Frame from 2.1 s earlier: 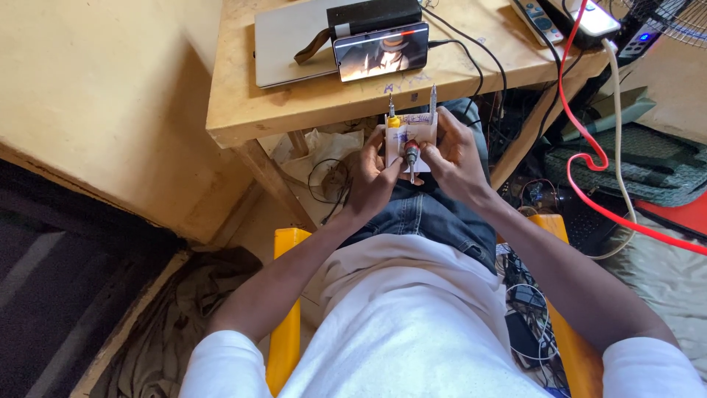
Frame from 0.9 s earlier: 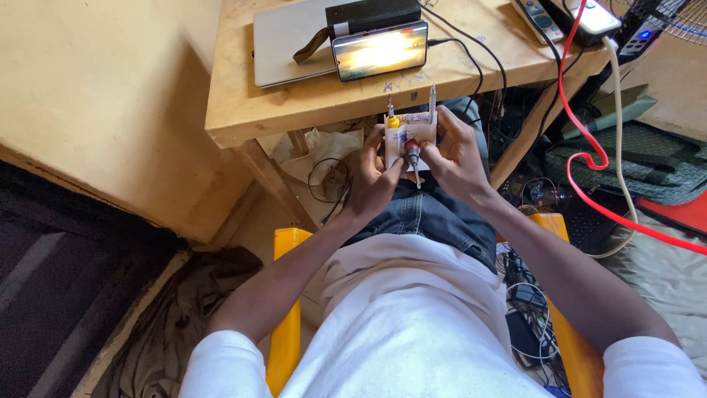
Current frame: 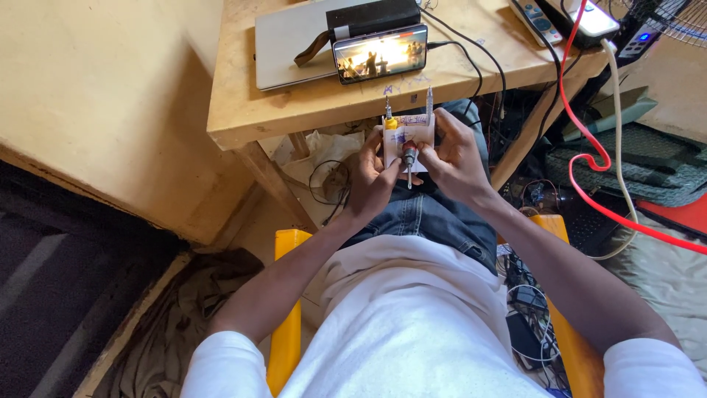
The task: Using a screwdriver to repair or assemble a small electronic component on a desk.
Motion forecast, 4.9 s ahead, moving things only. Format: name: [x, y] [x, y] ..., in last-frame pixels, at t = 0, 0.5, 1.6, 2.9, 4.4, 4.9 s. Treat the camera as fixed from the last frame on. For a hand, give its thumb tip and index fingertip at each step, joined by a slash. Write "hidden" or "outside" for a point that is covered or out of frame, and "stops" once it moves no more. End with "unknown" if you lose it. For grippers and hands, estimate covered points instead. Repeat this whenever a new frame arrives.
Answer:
white handmade gadget with yellow part and red-black screwdriver stick: [408, 144] [411, 144] [420, 151] [419, 152] [414, 151] [412, 157]
left hand: [408, 160]/[402, 127] [405, 154]/[400, 124] [415, 167]/[416, 144] [413, 164]/[416, 144] [409, 161]/[414, 145] [433, 170]/[415, 147]
right hand: [417, 142]/[413, 130] [418, 142]/[412, 133] [441, 114]/[437, 117] [440, 118]/[444, 121] [426, 127]/[431, 116] [426, 123]/[428, 118]

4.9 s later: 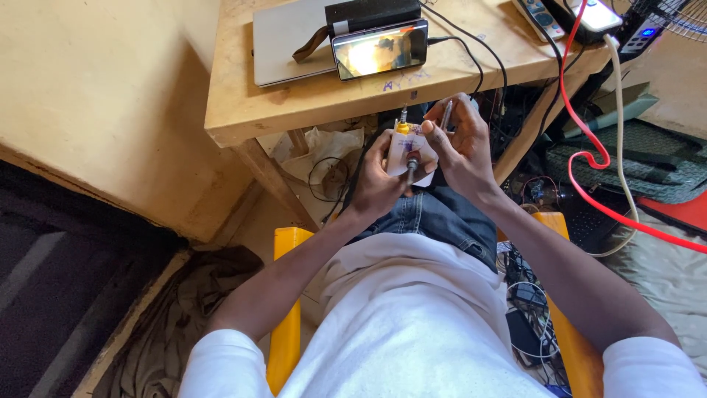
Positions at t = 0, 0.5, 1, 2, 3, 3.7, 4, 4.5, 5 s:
white handmade gadget with yellow part and red-black screwdriver stick: [413, 154] [411, 153] [410, 151] [393, 138] [368, 132] stops
left hand: [434, 167]/[416, 144] [434, 166]/[417, 147] [434, 166]/[413, 147] [405, 147]/[387, 134] [389, 145]/[374, 112] [397, 141]/[377, 112] stops
right hand: [427, 120]/[429, 115] [443, 109]/[434, 123] [440, 112]/[436, 124] [436, 122]/[431, 117] [445, 128]/[435, 151] [445, 106]/[442, 148] [446, 106]/[441, 150] [438, 114]/[435, 141] [437, 111]/[435, 140]

